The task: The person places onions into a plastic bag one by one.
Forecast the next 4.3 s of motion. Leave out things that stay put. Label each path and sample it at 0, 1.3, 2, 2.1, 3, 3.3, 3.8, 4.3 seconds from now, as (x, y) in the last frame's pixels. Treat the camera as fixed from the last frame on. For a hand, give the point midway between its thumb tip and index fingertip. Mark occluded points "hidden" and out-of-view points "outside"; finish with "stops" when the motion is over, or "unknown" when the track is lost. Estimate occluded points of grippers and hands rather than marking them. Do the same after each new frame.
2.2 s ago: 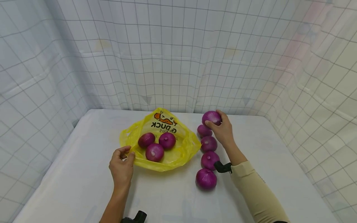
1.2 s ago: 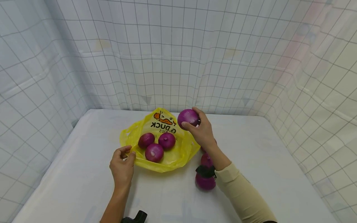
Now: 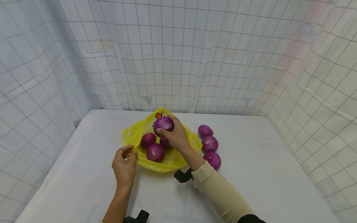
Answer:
red onion: (163, 126) (158, 133) (160, 134) stops
right hand: (157, 122) (152, 129) (154, 129) (154, 128) (158, 123) (165, 122) (179, 123) (192, 128)

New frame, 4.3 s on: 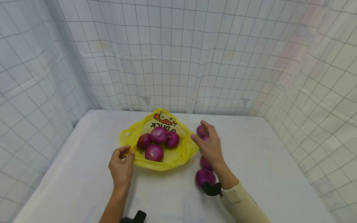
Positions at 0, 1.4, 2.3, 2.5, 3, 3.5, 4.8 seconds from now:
red onion: (205, 178) (205, 178) (204, 179) (204, 179) (203, 180) (203, 176) (195, 148)
right hand: (191, 128) (205, 162) (200, 173) (198, 174) (196, 175) (197, 171) (190, 145)

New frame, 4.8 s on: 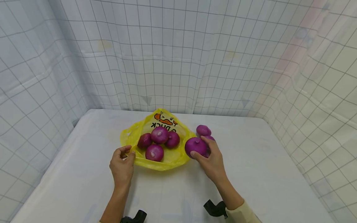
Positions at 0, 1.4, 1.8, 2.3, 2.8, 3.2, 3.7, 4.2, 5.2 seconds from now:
red onion: (196, 148) (168, 139) (169, 140) (170, 141) (167, 153) (166, 158) stops
right hand: (190, 145) (162, 135) (163, 136) (163, 137) (161, 138) (161, 138) (165, 136) (174, 135) (197, 144)

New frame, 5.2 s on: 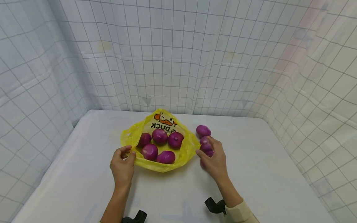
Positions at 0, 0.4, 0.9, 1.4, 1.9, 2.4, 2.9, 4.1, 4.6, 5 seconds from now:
red onion: (204, 163) (204, 163) (209, 161) (210, 159) (210, 160) (210, 160) (211, 156) (200, 142) (191, 136) (182, 134)
right hand: (196, 144) (201, 148) (205, 152) (204, 155) (204, 156) (204, 156) (205, 153) (194, 138) (184, 132) (176, 130)

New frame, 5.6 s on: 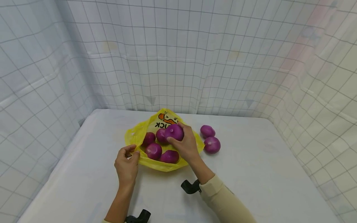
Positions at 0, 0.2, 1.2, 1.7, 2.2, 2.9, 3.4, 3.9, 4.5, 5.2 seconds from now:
red onion: (174, 134) (171, 135) (169, 139) (165, 141) stops
right hand: (168, 130) (165, 132) (162, 137) (162, 135) (165, 133) (180, 131) (188, 130) (197, 131) (207, 134) (209, 138)

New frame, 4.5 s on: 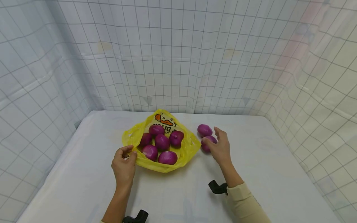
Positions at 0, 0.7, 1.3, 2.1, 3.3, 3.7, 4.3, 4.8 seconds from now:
red onion: (208, 144) (208, 144) (208, 143) (208, 143) (209, 137) (208, 133) (200, 130) (188, 129)
right hand: (203, 133) (206, 137) (204, 137) (204, 139) (204, 133) (202, 129) (196, 126) (183, 125)

